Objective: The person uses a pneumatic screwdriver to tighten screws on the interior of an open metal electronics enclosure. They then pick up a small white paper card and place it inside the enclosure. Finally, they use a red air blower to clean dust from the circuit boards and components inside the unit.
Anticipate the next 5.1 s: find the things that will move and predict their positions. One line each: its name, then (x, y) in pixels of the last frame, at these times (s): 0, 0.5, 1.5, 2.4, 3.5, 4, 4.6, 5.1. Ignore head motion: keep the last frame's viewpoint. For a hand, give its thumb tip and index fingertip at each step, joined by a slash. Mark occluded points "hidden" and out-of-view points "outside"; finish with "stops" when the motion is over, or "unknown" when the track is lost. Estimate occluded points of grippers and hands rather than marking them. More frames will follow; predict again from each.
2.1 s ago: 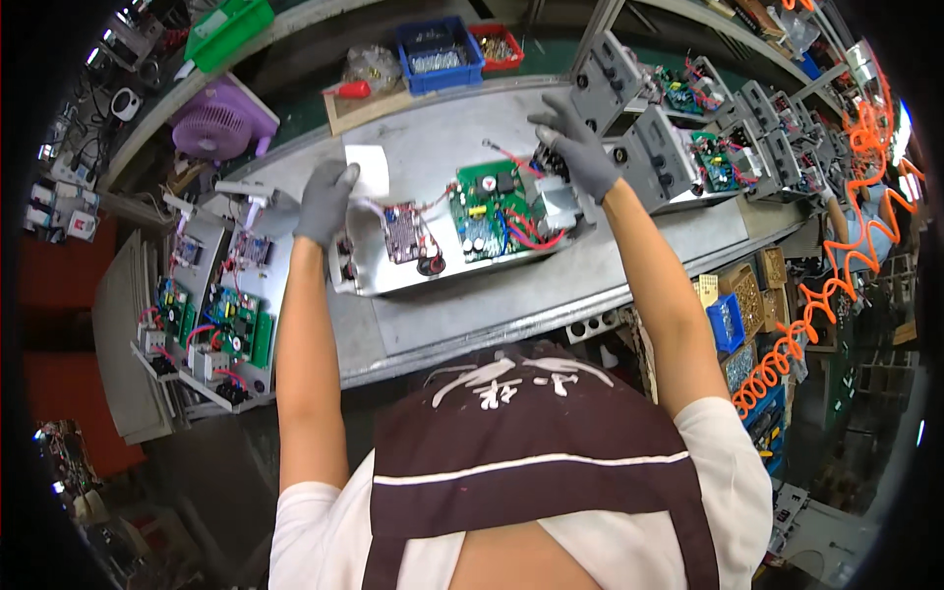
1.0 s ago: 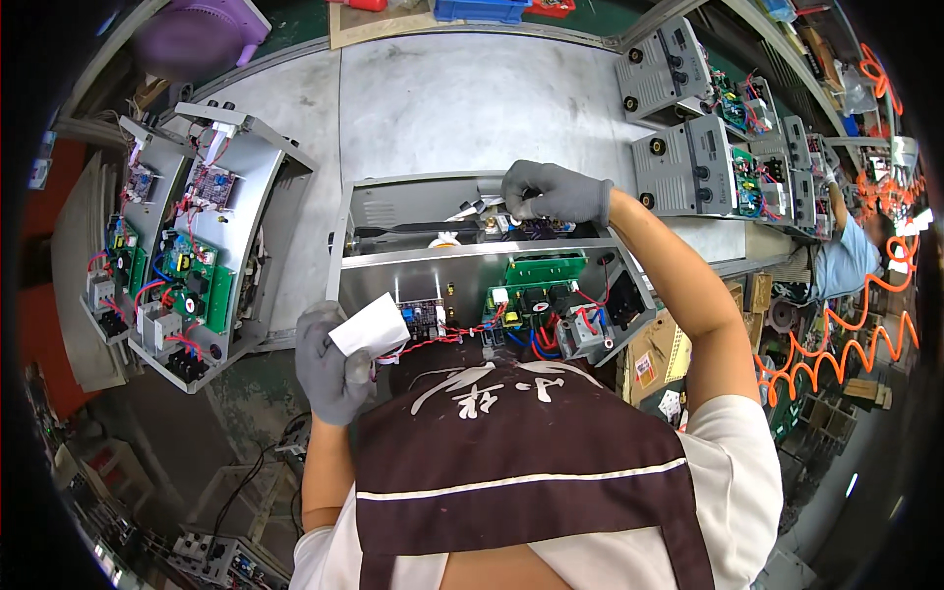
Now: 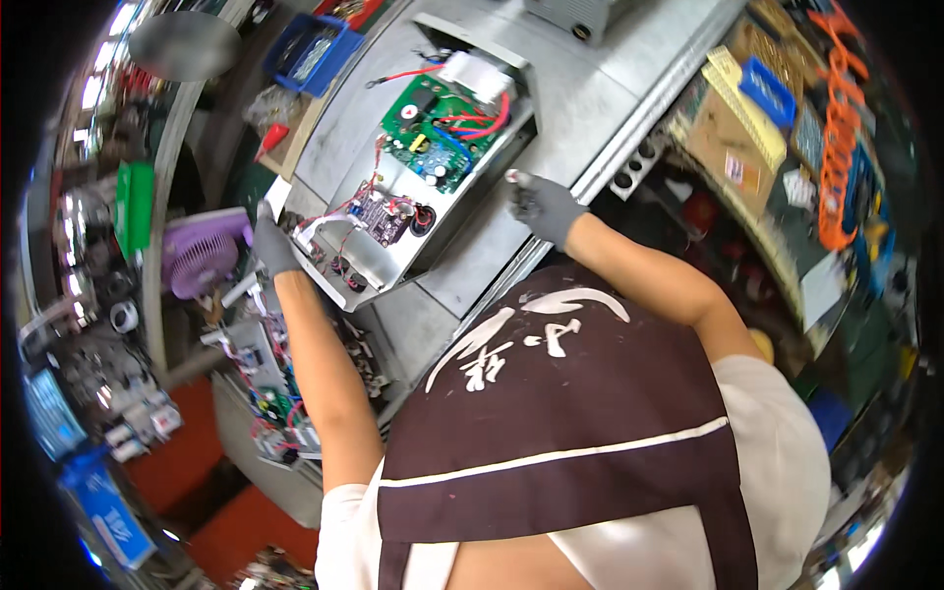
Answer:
open metal electronics enclosure: (416, 170) (403, 169) (453, 135) (502, 125) (486, 147) stops
small white paper card: (277, 196) (257, 193) (296, 174) (395, 212) hidden hidden hidden hidden
left hand: (263, 202)/(278, 201) (245, 198)/(261, 193) (286, 185)/(299, 185) (393, 234)/(409, 231) (491, 431)/(503, 426) (410, 408)/(411, 405) (429, 372)/(436, 369) (421, 394)/(428, 384)
right hand: (516, 173)/(511, 179) (479, 160)/(472, 158) (511, 134)/(493, 143) outside (585, 259)/(593, 264) (578, 346)/(590, 335) (571, 329)/(578, 322) (748, 213)/(748, 208)

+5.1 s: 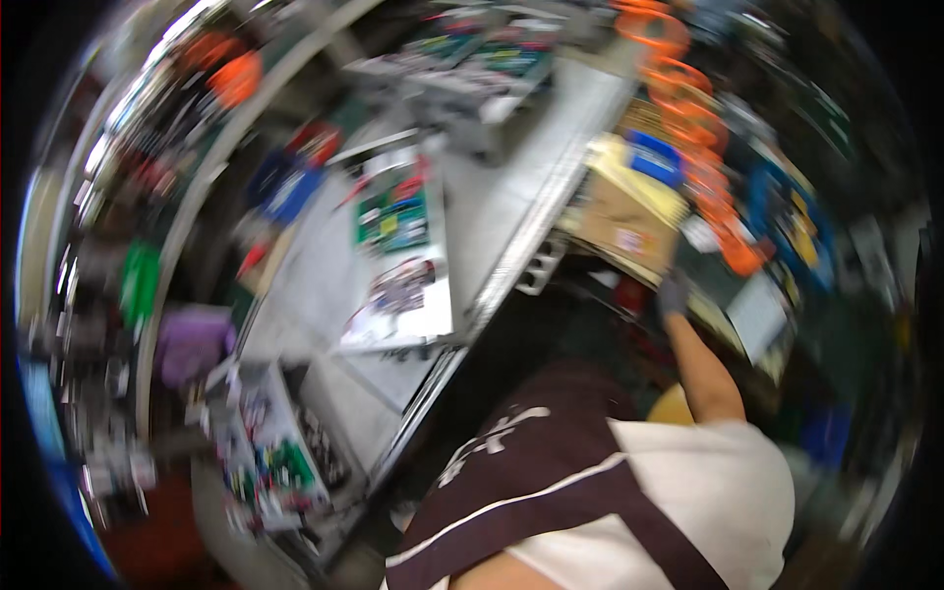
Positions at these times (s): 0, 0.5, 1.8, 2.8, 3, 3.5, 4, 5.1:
red squeeze bottle with nozzle: (254, 257) (254, 257) (269, 254) (204, 369) (211, 370) (213, 376) (223, 377) (268, 438)
left hand: (385, 490)/(392, 481) (314, 535)/(316, 527) (324, 526)/(328, 525) (293, 514)/(285, 511) (292, 514)/(283, 510) (296, 516)/(284, 512) (295, 515)/(284, 512) (288, 510)/(284, 508)
right hand: (662, 268)/(662, 265) (485, 195)/(479, 197) (272, 260)/(275, 252) (207, 370)/(203, 340) (216, 375)/(212, 349) (221, 378)/(212, 356) (235, 380)/(219, 358) (287, 438)/(259, 423)

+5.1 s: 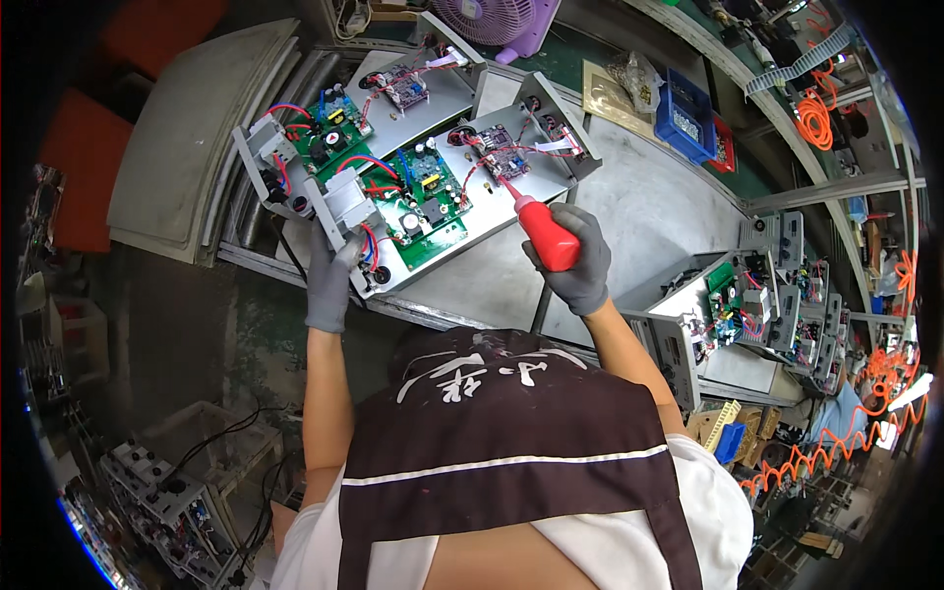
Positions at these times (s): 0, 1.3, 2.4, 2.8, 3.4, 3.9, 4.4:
open metal electronics enclosure: (450, 192) (448, 184) (451, 187) (449, 188) (450, 190) (473, 223) (473, 226)
red squeeze bottle with nozzle: (546, 233) (576, 220) (550, 207) (528, 197) (616, 183) (574, 230) (567, 232)
left hand: (357, 236)/(335, 212) (338, 251)/(331, 225) (357, 251)/(331, 212) (361, 253)/(330, 214) (366, 258)/(332, 213) (399, 323)/(347, 268) (402, 324)/(346, 268)
right hand: (528, 244)/(562, 213) (553, 226)/(591, 204) (536, 215)/(558, 182) (527, 209)/(533, 176) (624, 181)/(633, 170) (551, 240)/(587, 202) (545, 239)/(575, 204)

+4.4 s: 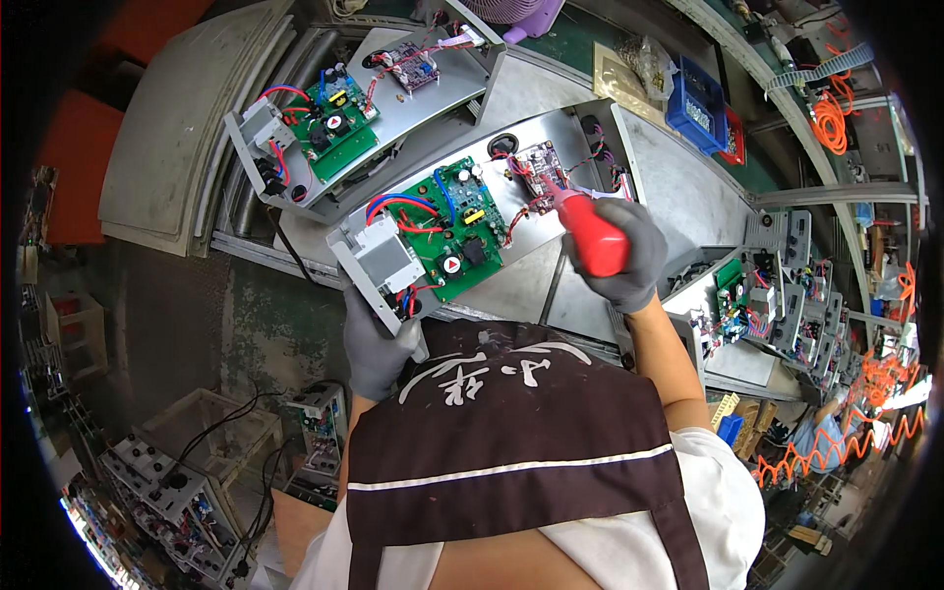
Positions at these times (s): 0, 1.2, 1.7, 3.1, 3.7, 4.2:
red squeeze bottle with nozzle: (592, 233) (576, 270) (532, 265) (564, 272) (624, 211) (643, 236)
left hand: (412, 322)/(351, 262) (408, 311)/(340, 251) (405, 312)/(358, 254) (400, 306)/(347, 250) (404, 314)/(344, 258) (404, 318)/(359, 269)
right hand: (567, 238)/(602, 204) (558, 277)/(590, 246) (543, 279)/(531, 262) (559, 279)/(570, 255) (596, 214)/(624, 193) (659, 232)/(643, 214)

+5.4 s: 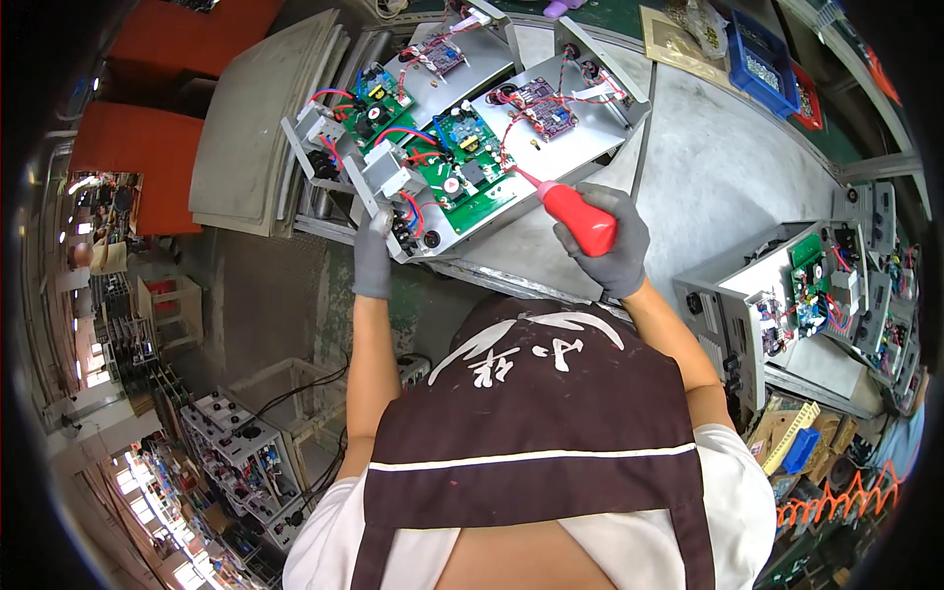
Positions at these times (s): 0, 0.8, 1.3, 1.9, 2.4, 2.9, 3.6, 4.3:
open metal electronics enclosure: (499, 147) (499, 148) (502, 146) (500, 147) (499, 144) (499, 145) (528, 182) (489, 171)
red squeeze bottle with nozzle: (578, 218) (501, 209) (464, 165) (473, 173) (467, 181) (459, 167) (690, 200) (583, 225)
left hand: (383, 209)/(392, 205) (374, 206)/(398, 205) (378, 211)/(400, 207) (380, 211)/(399, 207) (380, 209)/(399, 206) (380, 208)/(395, 205) (478, 297)/(448, 265) (375, 221)/(384, 217)
right hand: (555, 226)/(591, 194) (487, 224)/(510, 176) (450, 174)/(465, 144) (463, 179)/(477, 152) (457, 188)/(470, 158) (446, 178)/(460, 149) (717, 193)/(689, 179) (573, 240)/(595, 196)

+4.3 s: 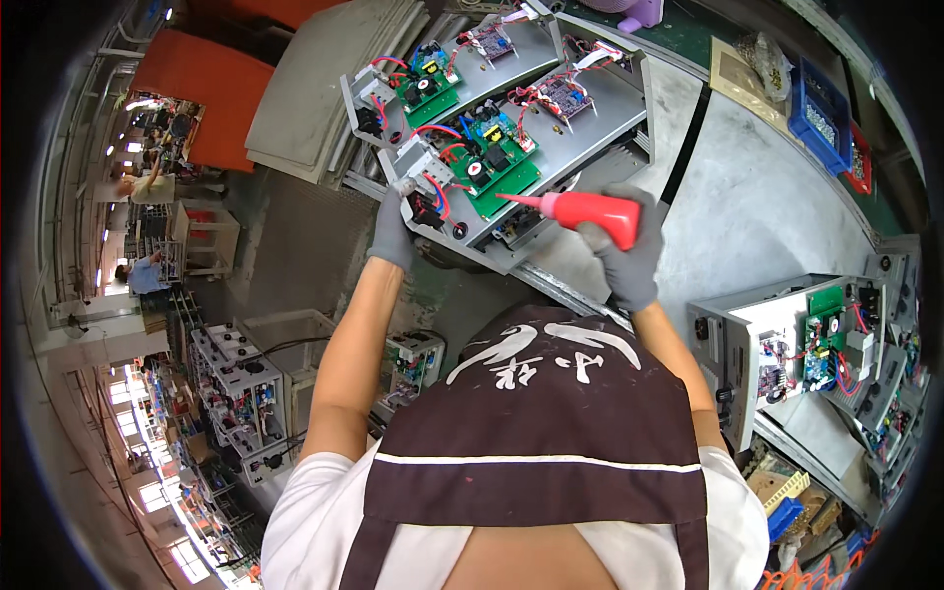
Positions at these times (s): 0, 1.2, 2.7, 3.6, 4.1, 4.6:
open metal electronics enclosure: (524, 155) (520, 158) (522, 149) (526, 139) (535, 149) (582, 228)
red squeeze bottle with nozzle: (594, 215) (618, 236) (654, 202) (684, 172) (767, 183) (725, 2)
left hand: (407, 178)/(417, 178) (402, 174)/(415, 173) (396, 172)/(411, 163) (397, 173)/(411, 165) (421, 196)/(427, 182) (499, 341)/(480, 304)
right hand: (581, 226)/(613, 191) (620, 233)/(624, 220) (657, 194)/(666, 193) (674, 164)/(703, 168) (803, 199)/(775, 172) outside

